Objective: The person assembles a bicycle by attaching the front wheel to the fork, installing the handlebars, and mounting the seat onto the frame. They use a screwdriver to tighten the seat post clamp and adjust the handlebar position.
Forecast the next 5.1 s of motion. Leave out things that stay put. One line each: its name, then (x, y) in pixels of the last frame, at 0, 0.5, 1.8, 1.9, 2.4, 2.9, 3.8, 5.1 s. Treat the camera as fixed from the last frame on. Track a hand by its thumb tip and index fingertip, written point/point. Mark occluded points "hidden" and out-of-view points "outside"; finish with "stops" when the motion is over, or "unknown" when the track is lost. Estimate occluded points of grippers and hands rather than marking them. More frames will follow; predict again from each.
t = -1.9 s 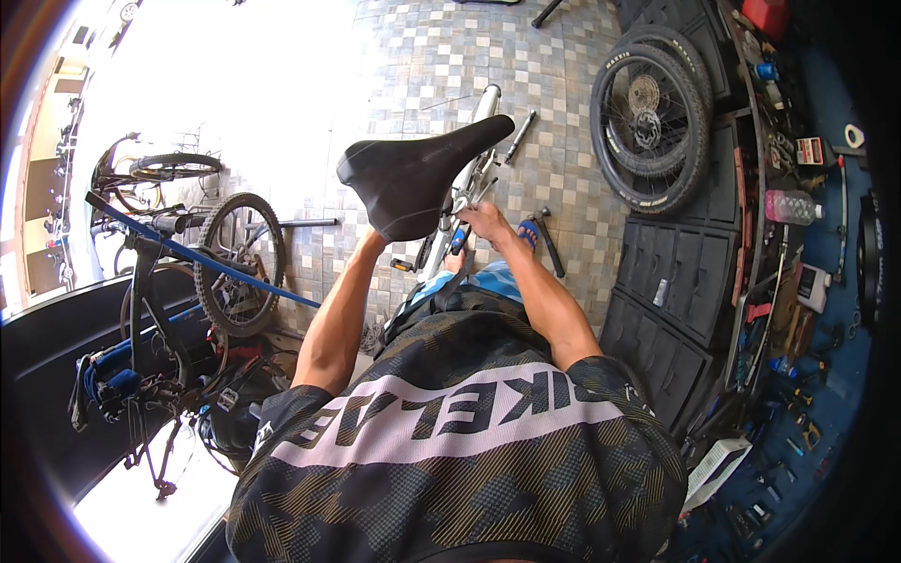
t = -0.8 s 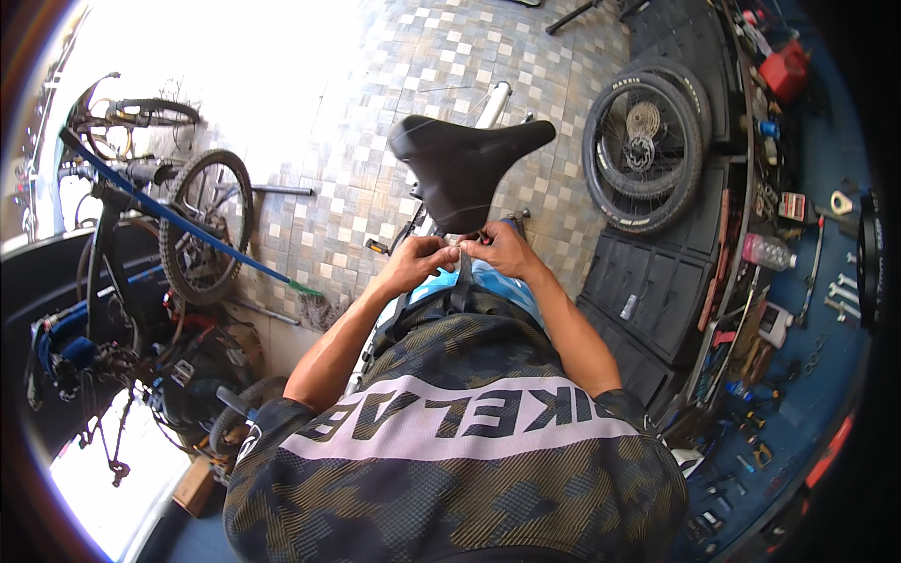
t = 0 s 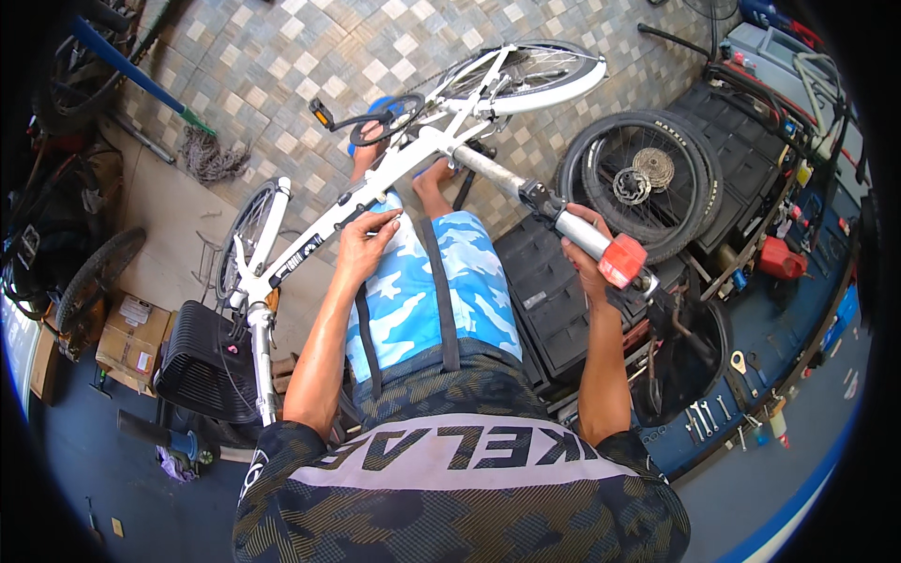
white bicycle with black saddle: (436, 144) (439, 145) (543, 190) (543, 190) (527, 204) stops
left hand: (397, 224)/(398, 213) (427, 223)/(431, 213) (571, 117)/(553, 138) (567, 142)/(544, 151) (542, 156)/(519, 156) (539, 153)/(518, 156) (538, 153)/(518, 155) (536, 129)/(521, 135)
right hand: (560, 240)/(568, 210) (565, 242)/(575, 210) (570, 227)/(569, 207) (569, 223)/(568, 203) (568, 220)/(569, 197) (572, 221)/(568, 201) (562, 215)/(547, 208) (566, 255)/(560, 202)

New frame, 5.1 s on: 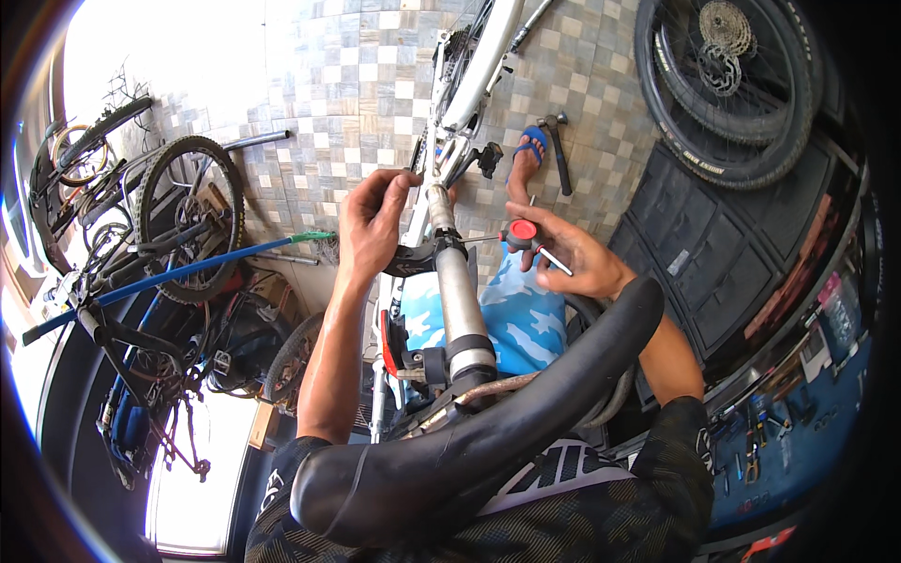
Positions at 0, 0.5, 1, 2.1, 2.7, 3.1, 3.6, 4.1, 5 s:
red and black three-way hex wrench: (522, 234) (520, 238) (525, 235) (538, 194) (521, 230) stops
left hand: (405, 178)/(414, 183) (427, 193)/(428, 195) (505, 253)/(487, 253) (516, 222)/(498, 219) (500, 249)/(481, 249) (491, 250)/(475, 246) (497, 249)/(482, 248) (496, 249)/(481, 246) (497, 250)/(474, 247)
right hand: (534, 277)/(510, 213) (527, 234)/(516, 241) (535, 265)/(526, 246) (588, 199)/(551, 196) (536, 237)/(520, 240) (539, 215)/(517, 198) (576, 249)/(551, 251) (623, 218)/(542, 227) (625, 203)/(544, 243)

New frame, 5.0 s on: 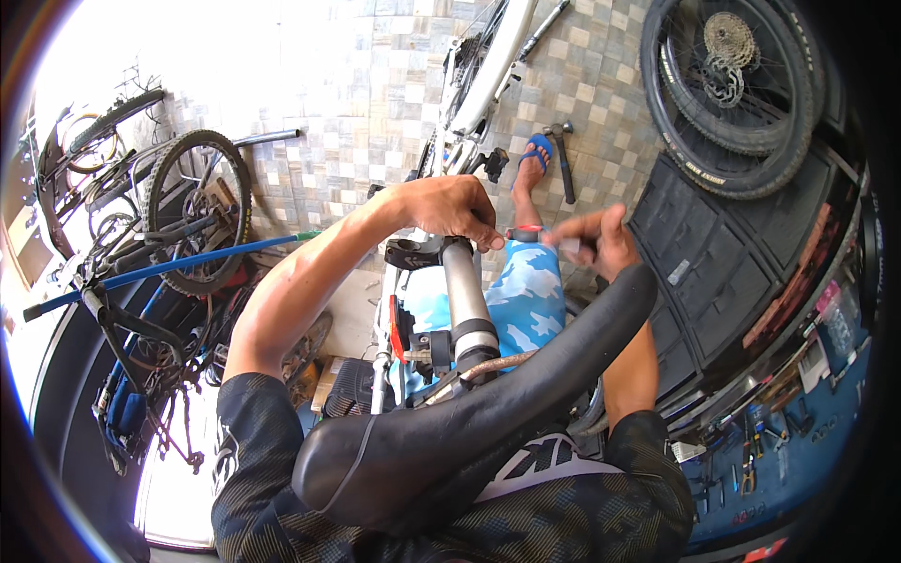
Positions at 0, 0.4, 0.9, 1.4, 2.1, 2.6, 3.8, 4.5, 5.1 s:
red and black three-way hex wrench: (527, 234) (527, 227) (517, 198) (529, 223) (529, 229) (529, 227) hidden (512, 236) (514, 233)
left hand: (500, 248)/(478, 246) (495, 249)/(476, 249) (489, 251)/(468, 238) (493, 238)/(476, 240) (507, 244)/(498, 247) (503, 254)/(479, 229) (454, 152)/(462, 156) (426, 177)/(448, 172) (427, 184)/(453, 176)
right hand: (623, 206)/(545, 243) (607, 203)/(531, 210) (547, 175)/(520, 196) (538, 218)/(529, 211) (543, 235)/(538, 230) (576, 193)/(554, 218) (557, 200)/(542, 190) (473, 241)/(474, 235) (474, 236)/(476, 235)

